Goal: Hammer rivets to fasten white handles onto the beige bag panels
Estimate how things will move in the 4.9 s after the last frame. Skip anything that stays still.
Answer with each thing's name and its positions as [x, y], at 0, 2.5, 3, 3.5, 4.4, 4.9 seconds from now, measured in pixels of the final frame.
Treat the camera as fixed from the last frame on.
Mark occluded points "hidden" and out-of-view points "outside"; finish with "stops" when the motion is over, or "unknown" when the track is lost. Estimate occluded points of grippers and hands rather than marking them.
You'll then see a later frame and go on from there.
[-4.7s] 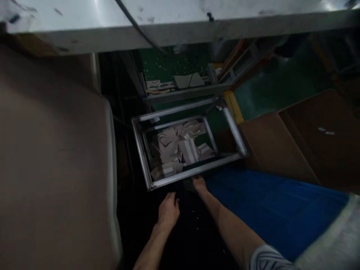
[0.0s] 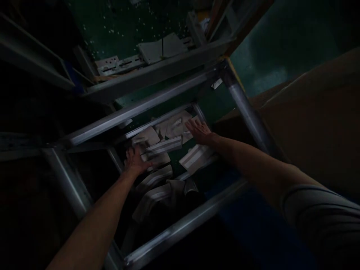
small bunch of beige bag panels: [163, 195] [163, 195] [163, 195] [163, 195] [167, 174] [166, 176]

